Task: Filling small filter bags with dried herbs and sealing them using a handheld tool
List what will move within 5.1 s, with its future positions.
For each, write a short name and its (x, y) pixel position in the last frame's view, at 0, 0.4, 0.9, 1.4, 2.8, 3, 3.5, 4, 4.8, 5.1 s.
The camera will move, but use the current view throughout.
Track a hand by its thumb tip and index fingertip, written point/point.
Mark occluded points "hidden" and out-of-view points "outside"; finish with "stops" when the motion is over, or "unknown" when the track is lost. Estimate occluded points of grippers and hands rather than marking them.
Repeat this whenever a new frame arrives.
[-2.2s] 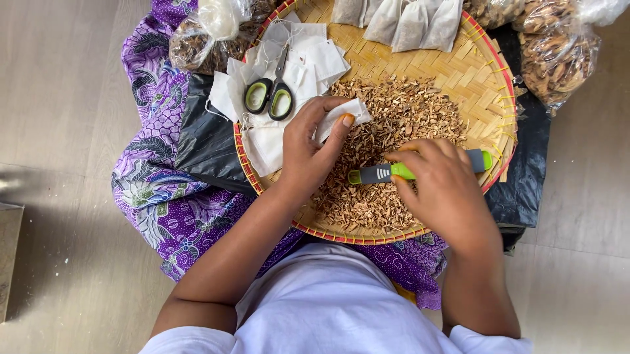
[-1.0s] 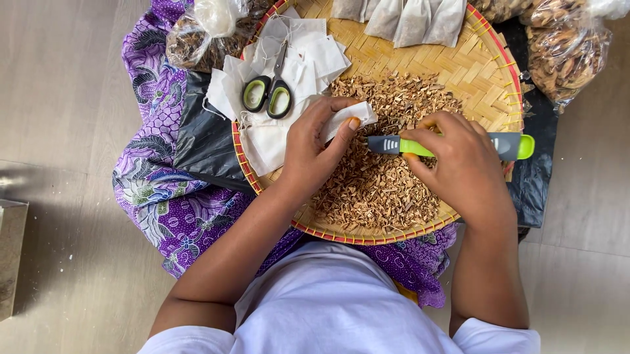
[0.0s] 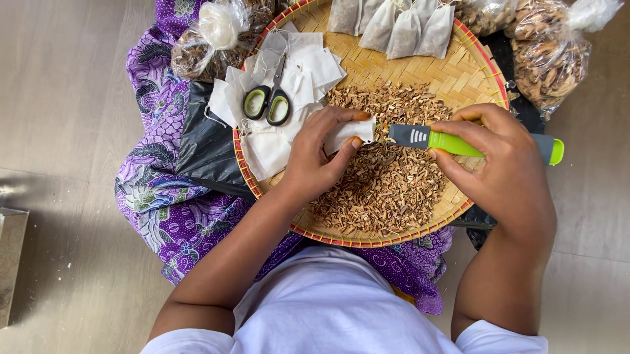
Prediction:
green and gray measuring spoon: (463, 143) (469, 140) (505, 133) (498, 135) (459, 141) (473, 132) (478, 128) (503, 127) (477, 133) (431, 155)
small white filter bag: (350, 133) (361, 142) (361, 136) (361, 133) (352, 130) (357, 134) (358, 140) (360, 137) (358, 132) (353, 129)
left hand: (358, 138)/(367, 116) (367, 150)/(377, 122) (364, 140)/(370, 119) (364, 143)/(368, 118) (355, 134)/(361, 113) (359, 141)/(365, 115) (371, 150)/(378, 116) (370, 145)/(374, 117) (365, 139)/(373, 113) (359, 136)/(363, 107)
right hand: (435, 149)/(432, 122) (426, 152)/(422, 126) (442, 118)/(432, 127) (450, 119)/(433, 124) (432, 157)/(427, 132) (444, 146)/(440, 121) (430, 144)/(423, 118) (445, 115)/(437, 120) (441, 130)/(442, 107) (409, 157)/(411, 136)

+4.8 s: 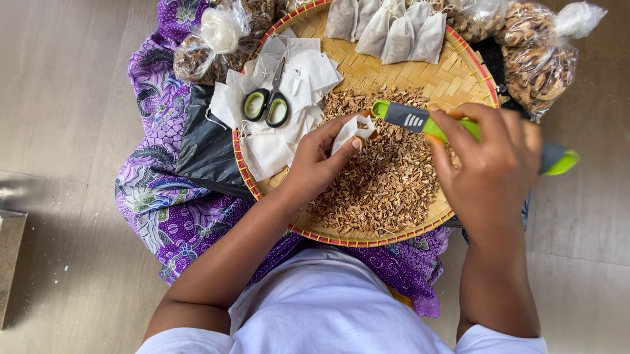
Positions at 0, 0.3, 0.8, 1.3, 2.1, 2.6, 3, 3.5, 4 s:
green and gray measuring spoon: (467, 133) (424, 155) (417, 159) (417, 159) (417, 159) (417, 159) (420, 155) (421, 160) (429, 173)
small white filter bag: (353, 133) (349, 130) (370, 147) (376, 146) (381, 147) (378, 149) (367, 138) stops
left hand: (360, 140)/(367, 115) (354, 137)/(358, 109) (370, 151)/(379, 113) (365, 144)/(365, 140) (365, 146)/(368, 141) (376, 158)/(375, 144) (363, 143)/(361, 134) (362, 140)/(360, 133) (359, 139)/(357, 131)
right hand: (433, 131)/(434, 109) (403, 158)/(405, 137) (381, 151)/(381, 143) (387, 152)/(393, 147) (397, 151)/(402, 145) (392, 153)/(397, 147) (388, 147)/(394, 129) (400, 158)/(403, 138) (406, 179)/(401, 159)

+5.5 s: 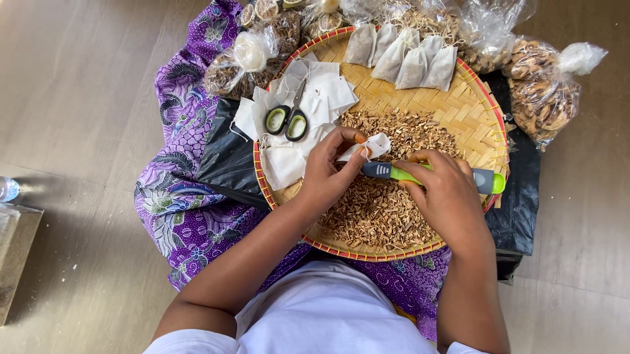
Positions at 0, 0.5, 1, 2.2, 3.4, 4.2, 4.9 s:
green and gray measuring spoon: (423, 175) (452, 178) (468, 171) (476, 164) (430, 185) (424, 192) (436, 204)
small white filter bag: (370, 148) (368, 145) (375, 150) (377, 149) (389, 170) (379, 151) (378, 151)
left hand: (366, 149)/(364, 144) (363, 147)/(361, 142) (370, 152)/(370, 149) (371, 153)/(369, 146) (384, 172)/(384, 166) (373, 155)/(369, 149) (372, 154)/(368, 150)
right hand: (400, 182)/(396, 167) (435, 183)/(430, 157) (449, 174)/(449, 149) (446, 156)/(450, 144) (402, 168)/(405, 165) (406, 195)/(407, 175) (411, 207)/(405, 190)

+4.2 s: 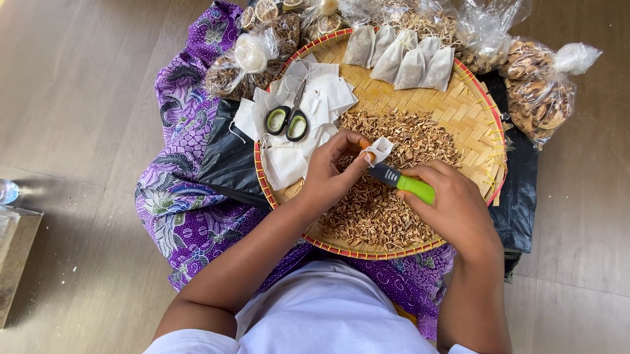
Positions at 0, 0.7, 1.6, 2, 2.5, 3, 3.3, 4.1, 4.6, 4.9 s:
green and gray measuring spoon: (423, 191) (435, 203) (433, 188) (455, 184) (467, 164) (476, 160) (477, 158) (426, 186) stops
small white filter bag: (378, 150) (378, 150) (376, 148) (373, 145) (379, 149) (377, 151) (377, 152) (382, 153) (390, 161) (385, 157)
left hand: (372, 155)/(368, 149) (371, 154)/(367, 149) (369, 152)/(365, 148) (367, 149)/(364, 144) (371, 153)/(370, 149) (373, 154)/(371, 150) (372, 153)/(370, 149) (376, 158)/(374, 152) (381, 164)/(381, 159) (375, 162)/(375, 154)
right hand: (405, 194)/(406, 175) (410, 206)/(404, 189) (408, 190)/(404, 173) (431, 188)/(428, 164) (440, 164)/(445, 138) (441, 153)/(440, 139) (439, 144)/(438, 140) (401, 171)/(406, 148) (409, 159)/(413, 155) (405, 164)/(405, 155)

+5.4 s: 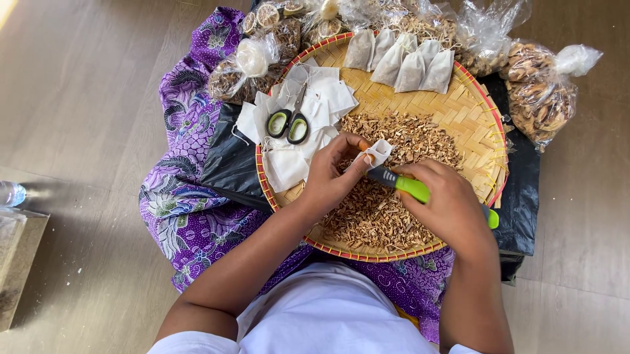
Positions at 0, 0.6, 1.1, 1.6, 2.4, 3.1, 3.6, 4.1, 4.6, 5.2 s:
green and gray measuring spoon: (425, 193) (440, 195) (469, 180) (435, 183) (475, 165) (482, 165) (480, 167) (438, 186) (434, 191) (434, 191)
small white filter bag: (377, 152) (376, 151) (375, 151) (371, 148) (379, 155) (380, 154) (378, 156) (378, 154) (389, 162) (387, 161)
left hand: (371, 156)/(368, 150) (369, 155)/(366, 149) (368, 155)/(365, 150) (363, 152)/(360, 146) (372, 157)/(371, 154) (373, 156)/(371, 154) (374, 157)/(371, 153) (371, 159)/(368, 152) (378, 164)/(378, 159) (377, 161)/(375, 157)
right hand: (401, 192)/(399, 170) (408, 200)/(403, 179) (438, 182)/(434, 158) (409, 188)/(402, 169) (440, 162)/(436, 143) (447, 150)/(435, 149) (449, 152)/(431, 153) (412, 185)/(412, 163) (401, 163)/(406, 160) (401, 161)/(404, 161)

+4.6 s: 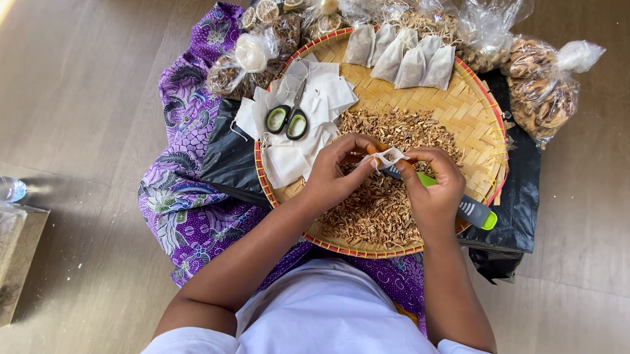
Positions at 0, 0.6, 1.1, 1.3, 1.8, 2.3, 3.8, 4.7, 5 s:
green and gray measuring spoon: (433, 187) (433, 187) (429, 188) (436, 181) (432, 159) (456, 160) (430, 176) stops
small white filter bag: (389, 158) (386, 157) (361, 137) (359, 136) (358, 135) (367, 138) (377, 148) (390, 161) (383, 164)
left hand: (378, 160)/(377, 154) (376, 157)/(374, 153) (347, 136)/(350, 131) (347, 136)/(347, 133) (348, 135)/(348, 132) (358, 143)/(359, 136) (370, 153)/(366, 146) (379, 159)/(378, 153) (385, 168)/(383, 151)
right hand: (401, 159)/(405, 156) (400, 157)/(404, 157) (399, 186)/(406, 158) (414, 178)/(412, 156) (404, 166)/(395, 151) (434, 165)/(425, 139) (405, 172)/(403, 155) (391, 168)/(399, 146) (396, 161)/(397, 158)

